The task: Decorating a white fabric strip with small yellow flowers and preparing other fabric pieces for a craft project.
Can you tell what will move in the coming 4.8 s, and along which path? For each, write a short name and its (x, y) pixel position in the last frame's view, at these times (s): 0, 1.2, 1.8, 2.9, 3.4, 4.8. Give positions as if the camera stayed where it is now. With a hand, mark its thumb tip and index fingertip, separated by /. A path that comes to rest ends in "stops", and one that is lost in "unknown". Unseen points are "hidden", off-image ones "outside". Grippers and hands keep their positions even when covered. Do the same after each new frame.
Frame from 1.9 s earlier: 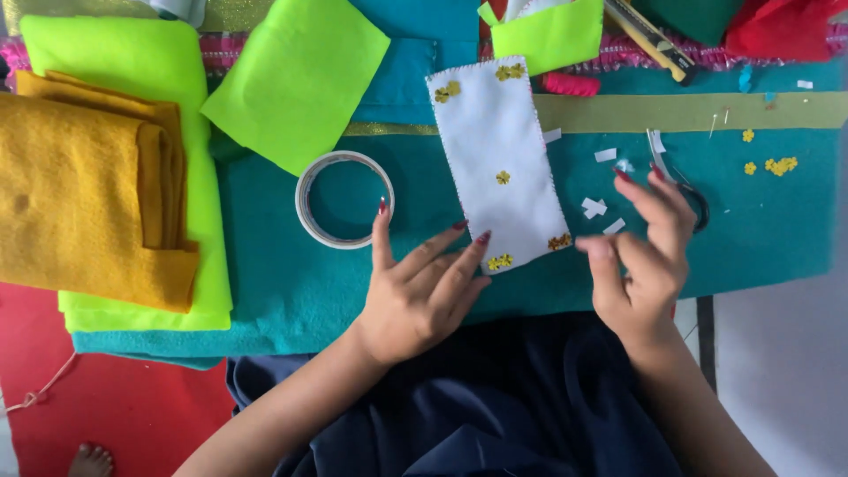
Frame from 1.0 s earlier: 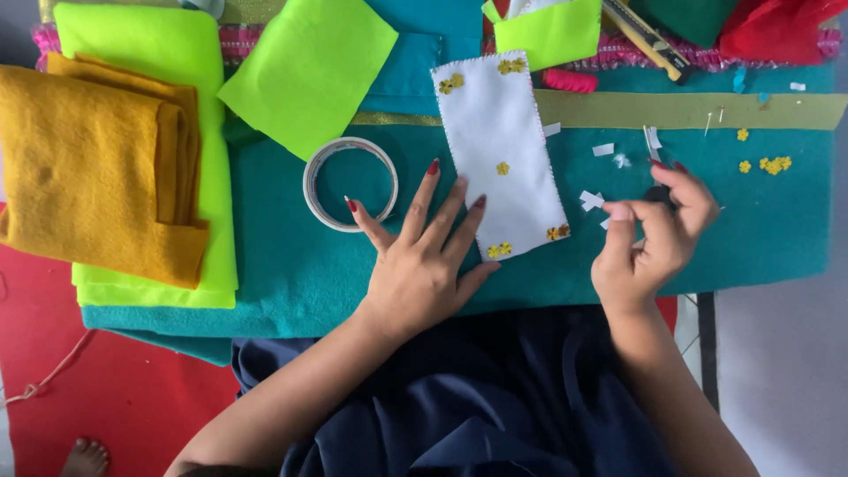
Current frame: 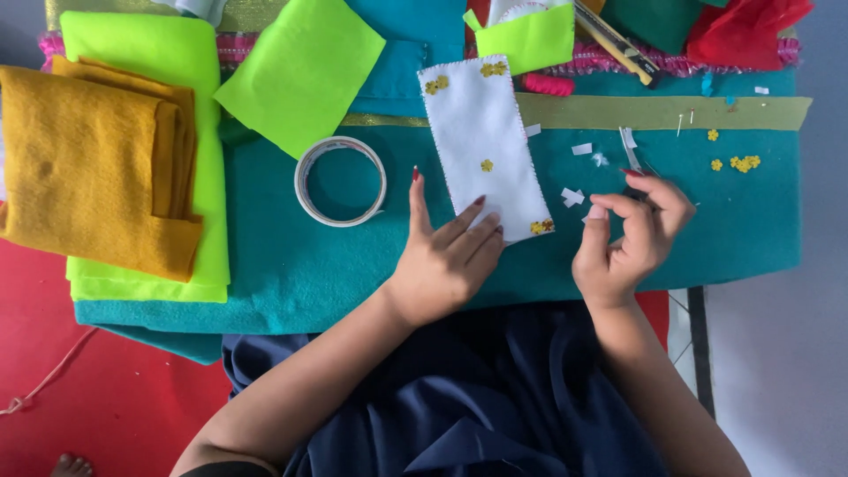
white felt pouch with yellow flowers: (485, 151) (480, 167) (489, 170) (500, 182) (539, 153) (464, 183)
left hand: (502, 242)/(504, 235) (503, 247)/(503, 244) (518, 260)/(515, 254) (528, 303)/(528, 287) (521, 293)/(523, 290) (455, 169)/(455, 154)
right hand: (604, 200)/(593, 200) (538, 268)/(511, 247) (515, 264)/(518, 255) (567, 272)/(542, 267) (580, 243)/(574, 241) unknown

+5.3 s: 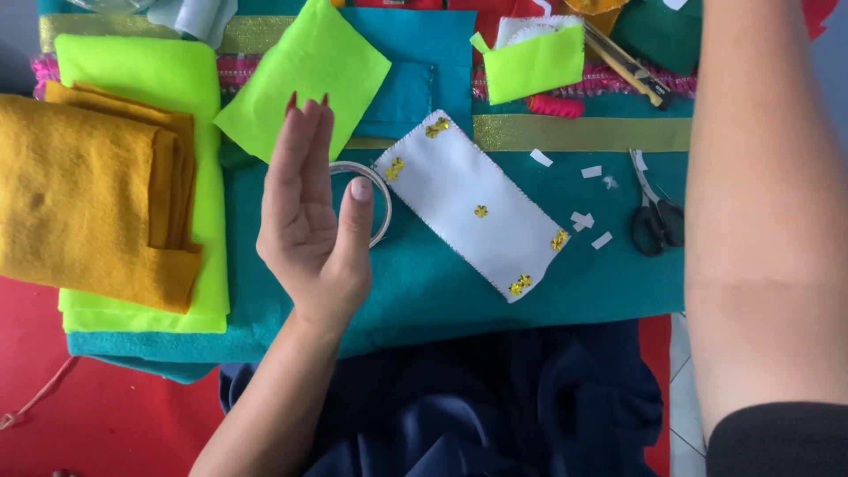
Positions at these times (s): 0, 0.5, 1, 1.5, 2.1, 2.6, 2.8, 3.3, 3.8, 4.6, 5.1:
thin gold cord: hidden hidden (515, 245) (527, 238) (493, 216) (499, 204) (502, 206) (492, 215) (582, 264) (575, 352) hidden
left hand: (363, 179)/(300, 117) (401, 188)/(402, 158) (500, 236)/(499, 233) (471, 228)/(469, 234) (466, 217)/(455, 207) (468, 212)/(469, 205) (469, 214)/(471, 205) (468, 216)/(466, 182) (470, 275)/(520, 264) (509, 256)/(521, 243) (515, 261)/(519, 248)

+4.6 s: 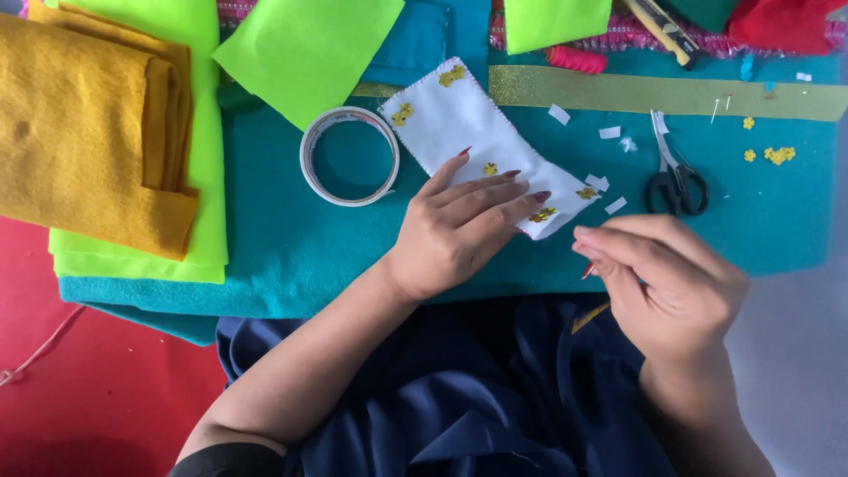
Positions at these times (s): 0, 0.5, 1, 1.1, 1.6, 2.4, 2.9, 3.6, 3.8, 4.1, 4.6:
white felt pouch with yellow flowers: (480, 152) (477, 154) (478, 156) (475, 155) (456, 137) (459, 164) (458, 174) (445, 158) (459, 163) (564, 308) (511, 247)
thin gold cord: (590, 315) hidden hidden hidden (554, 207) (585, 252) (553, 266) (570, 264) (538, 279) hidden hidden
left hand: (523, 216)/(536, 202) (529, 221)/(535, 207) (534, 235)/(544, 220) (538, 239)/(540, 225) (474, 187)/(487, 181) (523, 226)/(521, 228) (493, 296)/(495, 268) (544, 195)/(543, 205) (623, 154)/(605, 148) (605, 184)/(536, 207) (554, 182)/(546, 174)
right hand: (588, 234)/(581, 233) (553, 245)/(563, 241) (536, 254)/(573, 239) (526, 260)/(569, 239) (591, 253)/(592, 235) (588, 197)/(581, 174) (603, 214)/(608, 217) (616, 218)/(630, 219) (605, 227)/(617, 235) (623, 211)/(635, 239) (617, 145)/(622, 148)

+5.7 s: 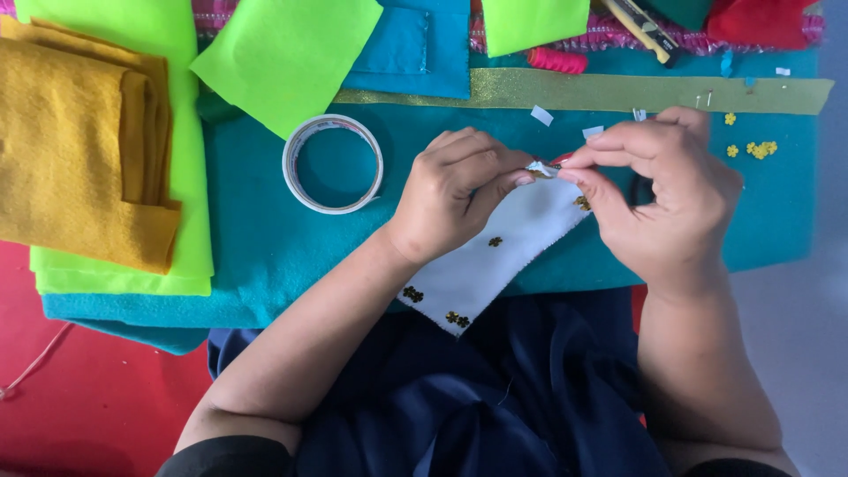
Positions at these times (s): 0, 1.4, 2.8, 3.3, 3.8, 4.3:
left hand: (530, 177)/(534, 163) (534, 177)/(534, 168) (534, 184)/(535, 166) (530, 178)/(535, 164) (529, 177)/(530, 162) (486, 167)/(530, 159)
right hand: (559, 159)/(595, 146) (537, 168)/(572, 135) (556, 150)/(560, 149) (562, 145)/(546, 162) (541, 154)/(542, 146) (583, 194)/(591, 187)

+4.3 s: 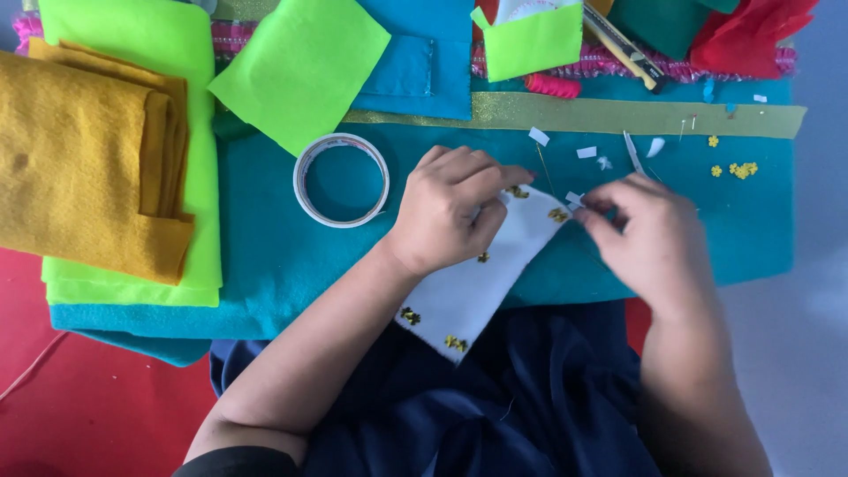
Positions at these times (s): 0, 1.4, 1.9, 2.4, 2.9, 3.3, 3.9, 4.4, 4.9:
thin gold cord: (543, 166) hidden hidden hidden hidden hidden (553, 196) (544, 192) (540, 191)
left hand: (488, 184)/(530, 177) (509, 185)/(519, 200) (515, 192)/(524, 200) (527, 202)/(531, 219) (530, 205)/(536, 219) (516, 194)/(531, 223) (517, 197)/(534, 225) (524, 205)/(533, 182) (525, 212)/(523, 172)
right hand: (578, 210)/(586, 204) (579, 174)/(574, 162) (524, 185)/(530, 177) (594, 169)/(574, 179) (554, 181)/(548, 177) (597, 180)/(584, 183) (584, 184)/(576, 196) (568, 183)/(562, 193) (549, 184)/(549, 181)

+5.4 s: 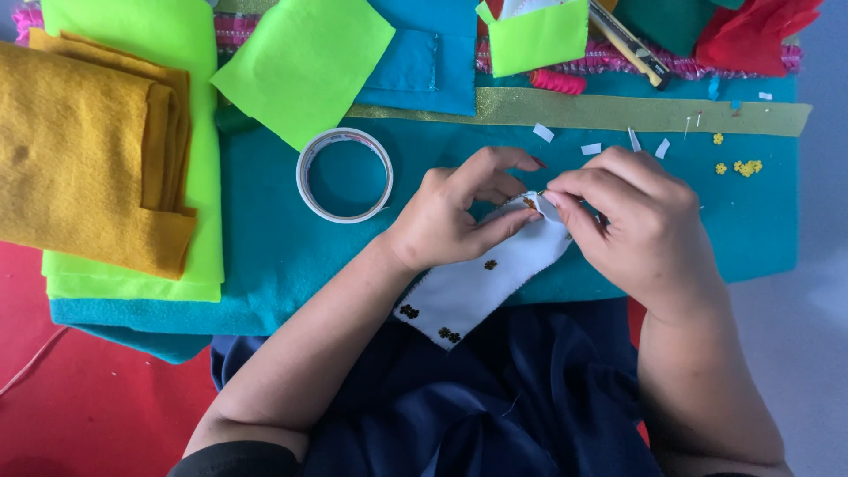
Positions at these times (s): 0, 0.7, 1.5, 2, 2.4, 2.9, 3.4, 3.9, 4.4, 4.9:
white felt pouch with yellow flowers: (488, 268) (488, 266) (486, 258) (489, 258) (491, 259) (492, 259) (491, 259) (490, 253) (487, 241) (487, 240)
thin gold cord: (540, 177) (531, 160) (519, 152) (552, 162) (559, 176) (558, 176) (560, 175) (548, 157) (545, 118) (535, 125)
left hand: (535, 219)/(533, 170) (527, 197)/(519, 197) (514, 180)/(510, 183) (517, 186)/(516, 180) (517, 194)/(519, 186) (516, 193)/(517, 184) (516, 194)/(519, 185) (512, 185)/(513, 177) (499, 159)/(489, 161) (497, 155)/(485, 161)
right hand: (551, 187)/(554, 192) (610, 153)/(601, 132) (532, 135)/(528, 137) (595, 161)/(596, 154) (606, 171)/(625, 156) (605, 172)/(619, 165) (605, 179)/(623, 166) (574, 211)/(569, 171) (572, 180)/(570, 170) (595, 159)/(581, 151)

